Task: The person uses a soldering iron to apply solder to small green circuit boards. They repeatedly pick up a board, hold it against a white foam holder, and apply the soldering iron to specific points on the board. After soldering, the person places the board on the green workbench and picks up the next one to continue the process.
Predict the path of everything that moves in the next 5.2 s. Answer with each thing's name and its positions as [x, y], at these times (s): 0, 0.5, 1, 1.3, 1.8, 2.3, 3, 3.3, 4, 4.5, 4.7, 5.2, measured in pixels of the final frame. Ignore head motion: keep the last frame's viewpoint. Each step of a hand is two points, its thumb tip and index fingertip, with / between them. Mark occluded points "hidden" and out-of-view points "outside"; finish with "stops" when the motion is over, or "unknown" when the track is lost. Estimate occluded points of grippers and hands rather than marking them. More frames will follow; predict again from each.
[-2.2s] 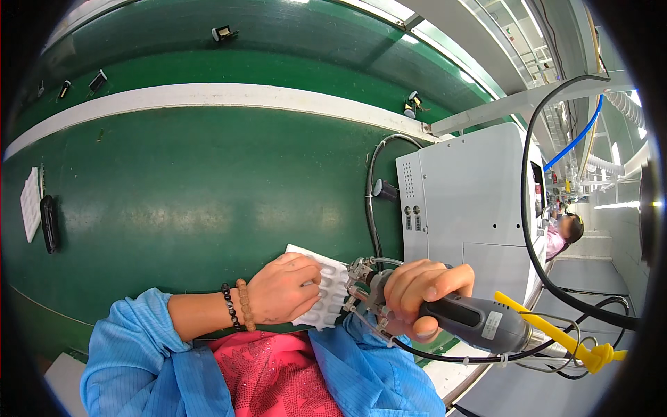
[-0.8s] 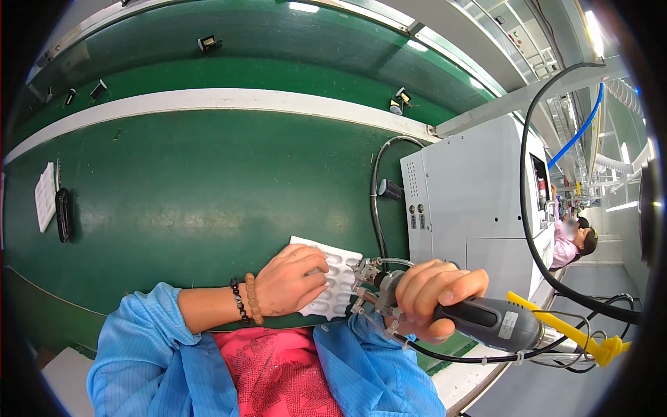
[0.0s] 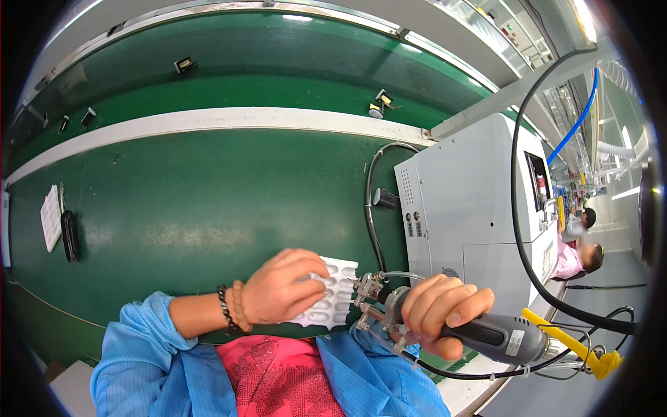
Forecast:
gray corded soldering tool: [464, 325] [466, 318] [465, 322] [467, 325] [458, 331] [411, 303] [416, 314] [416, 315] [418, 311] [406, 299] [405, 299] [399, 298]
small green circuit board assembly: [375, 109] [369, 108] [366, 107] [339, 187] [332, 271] [306, 259] [306, 254] [306, 255] [310, 256] [307, 262] stops
left hand: [319, 291]/[320, 284] [360, 120]/[382, 111] [359, 119]/[365, 109] [318, 194]/[329, 178] [311, 270]/[321, 258] [313, 277]/[321, 258] [314, 277]/[319, 265] [314, 276]/[315, 266] [315, 274]/[315, 255] [313, 278]/[317, 262] stops
right hand: [447, 365]/[455, 320] [460, 360]/[462, 321] [453, 360]/[458, 320] [454, 365]/[461, 320] [460, 383]/[470, 330] [424, 369]/[429, 304] [451, 382]/[454, 321] [454, 382]/[457, 321] [451, 379]/[456, 316] [440, 374]/[435, 302] [440, 376]/[433, 303] [432, 377]/[427, 299]

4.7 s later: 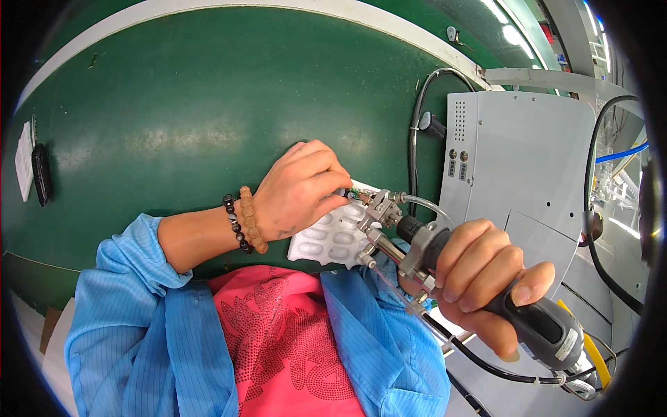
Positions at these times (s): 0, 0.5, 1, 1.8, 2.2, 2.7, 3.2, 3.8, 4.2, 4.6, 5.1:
gray corded soldering tool: [485, 277] [483, 277] [476, 272] [514, 308] [516, 309] [517, 311] [500, 307] [493, 288] [492, 269] [506, 295] [521, 312]
small green circuit board assembly: [352, 194] [353, 197] [347, 200] [332, 76] hidden hidden hidden hidden hidden hidden hidden
small green circuit board assembly: [416, 2] [416, 2] [416, 2] [416, 2] [416, 2] [347, 70] [353, 190] [354, 198] [355, 199] [358, 198] outside
left hand: [338, 204]/[348, 186] [340, 206]/[346, 191] [335, 207]/[345, 191] [294, 93]/[289, 74] outside [341, 77]/[350, 59] [335, 209]/[350, 189] [337, 205]/[351, 188] [336, 205]/[350, 188] [338, 206]/[351, 189] outside
right hand: [498, 372]/[524, 298] [495, 375]/[527, 296] [485, 365]/[509, 290] [517, 372]/[534, 323] [511, 366]/[527, 317] [509, 378]/[531, 326] [495, 389]/[526, 332] [491, 376]/[520, 310] [490, 365]/[518, 290] [510, 380]/[540, 317] [514, 380]/[538, 330]

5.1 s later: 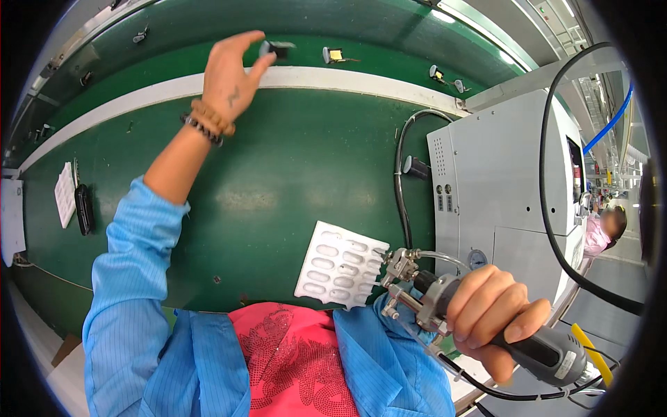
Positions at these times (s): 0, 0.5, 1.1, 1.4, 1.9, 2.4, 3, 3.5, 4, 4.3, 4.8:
gray corded soldering tool: [490, 318] [492, 311] [484, 321] [468, 306] [449, 290] [431, 282] [488, 323] [494, 299] [487, 299] [488, 312] [482, 322]
small green circuit board assembly: [276, 49] [152, 6] stops
small green circuit board assembly: [333, 54] [338, 49] [364, 245] [357, 245] [353, 241] [348, 242] [327, 173] [207, 16] stops
small green circuit board assembly: [436, 73] [436, 73] [436, 73] [436, 73] [436, 73] [436, 73] [436, 73] [436, 73] [391, 134] [366, 235] [362, 250]
left hand: [280, 65]/[275, 47] [330, 58]/[337, 46] [344, 249]/[349, 236] [346, 252]/[350, 237] [342, 256]/[345, 240] [342, 256]/[345, 240] [317, 178]/[312, 162] [375, 69]/[385, 52] [374, 145]/[382, 127] [346, 242]/[355, 225] [347, 257]/[357, 233]
right hand: [493, 389]/[513, 334] [486, 379]/[505, 327] [486, 390]/[507, 341] [465, 385]/[488, 322] [445, 374]/[465, 308] [416, 360]/[444, 297] [500, 386]/[520, 336] [495, 371]/[507, 318] [490, 365]/[503, 319] [483, 382]/[506, 327] [481, 391]/[501, 343]

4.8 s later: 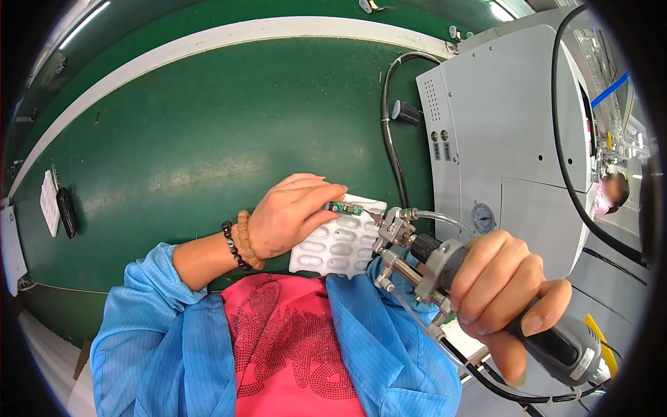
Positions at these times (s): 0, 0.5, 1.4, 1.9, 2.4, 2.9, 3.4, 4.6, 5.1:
gray corded soldering tool: [498, 296] [454, 269] [450, 268] [505, 303] [508, 287] [510, 284] [494, 295] [466, 243] [521, 295]
small green circuit board assembly: [344, 208] [332, 203] [336, 206] [284, 119] [92, 43] stops
small green circuit board assembly: [368, 5] [368, 5] [368, 5] [368, 5] [319, 2] [357, 69] [354, 205] [340, 198] [325, 159]
left hand: [333, 218]/[341, 189] [333, 219]/[340, 193] [339, 219]/[349, 194] [288, 137]/[285, 116] [313, 15]/outside [335, 76]/[338, 61] [329, 213]/[340, 196] [336, 215]/[342, 197] [307, 173]/[308, 150]
right hand: [496, 384]/[523, 324] [448, 368]/[475, 293] [445, 368]/[480, 284] [510, 376]/[533, 323] [494, 352]/[518, 298] [502, 364]/[520, 307] [489, 381]/[514, 322] [465, 352]/[492, 263] [528, 377]/[555, 318]

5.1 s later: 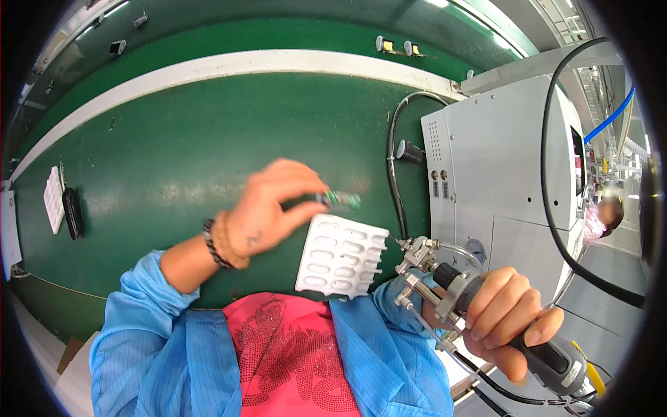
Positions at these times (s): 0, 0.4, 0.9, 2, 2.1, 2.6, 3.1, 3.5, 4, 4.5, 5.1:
gray corded soldering tool: [500, 318] [500, 306] [502, 296] [460, 288] [455, 282] [441, 275] [478, 306] [489, 320] [494, 303] [491, 299] [478, 301]
small green circuit board assembly: [339, 199] [148, 36] stops
small green circuit board assembly: [385, 45] [385, 45] [382, 36] [351, 228] [350, 228] [348, 227] [349, 227] [318, 157] outside stops
small green circuit board assembly: [412, 49] [412, 49] [412, 49] [412, 49] [412, 49] [412, 49] [412, 49] [412, 49] [339, 32] [364, 132] [359, 233]
left hand: [315, 204]/[318, 183] [311, 33]/[313, 13] [369, 45]/[368, 37] [335, 239]/[346, 220] [335, 238]/[345, 221] [336, 238]/[346, 222] [337, 236]/[344, 219] [298, 168]/[299, 146] [325, 37]/[329, 20] [346, 136]/[351, 118] [337, 240]/[350, 224]
right hand: [507, 385]/[529, 336] [489, 370]/[513, 320] [492, 363]/[511, 313] [453, 373]/[479, 308] [451, 370]/[475, 303] [434, 357]/[458, 291] [495, 382]/[514, 329] [492, 385]/[511, 338] [486, 374]/[505, 324] [484, 380]/[515, 325] [472, 381]/[498, 321]

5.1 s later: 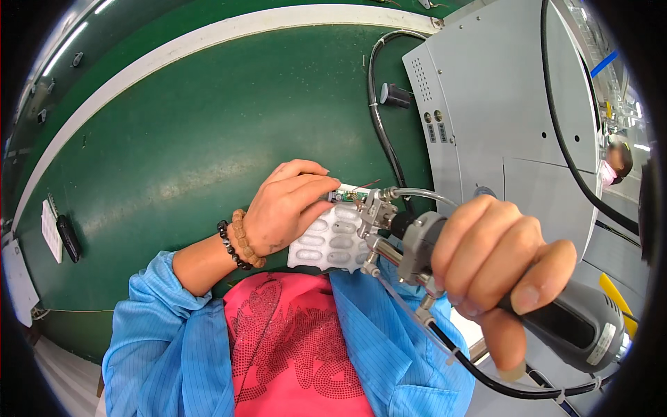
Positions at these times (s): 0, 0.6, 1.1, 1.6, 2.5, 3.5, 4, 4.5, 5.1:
gray corded soldering tool: [494, 275] [453, 239] [452, 245] [517, 306] [523, 268] [476, 261] [458, 248] [447, 248] [509, 303]
small green circuit board assembly: [345, 196] [334, 193] [336, 195] [325, 172] outside hidden hidden hidden hidden
small green circuit board assembly: outside outside outside outside [341, 45] [337, 196] [336, 195] [338, 195] [286, 99]
left hand: [326, 207]/[336, 186] [325, 205]/[335, 185] [329, 207]/[337, 187] [312, 191]/[314, 165] [329, 57]/[341, 37] [330, 208]/[335, 179] [329, 208]/[335, 180] [332, 208]/[337, 183] [274, 119]/[268, 97]
right hand: [487, 382]/[523, 307] [450, 372]/[468, 271] [442, 367]/[479, 269] [525, 392]/[556, 336] [523, 366]/[543, 299] [476, 372]/[506, 281] [458, 361]/[489, 267] [445, 363]/[480, 270] [515, 377]/[534, 329]

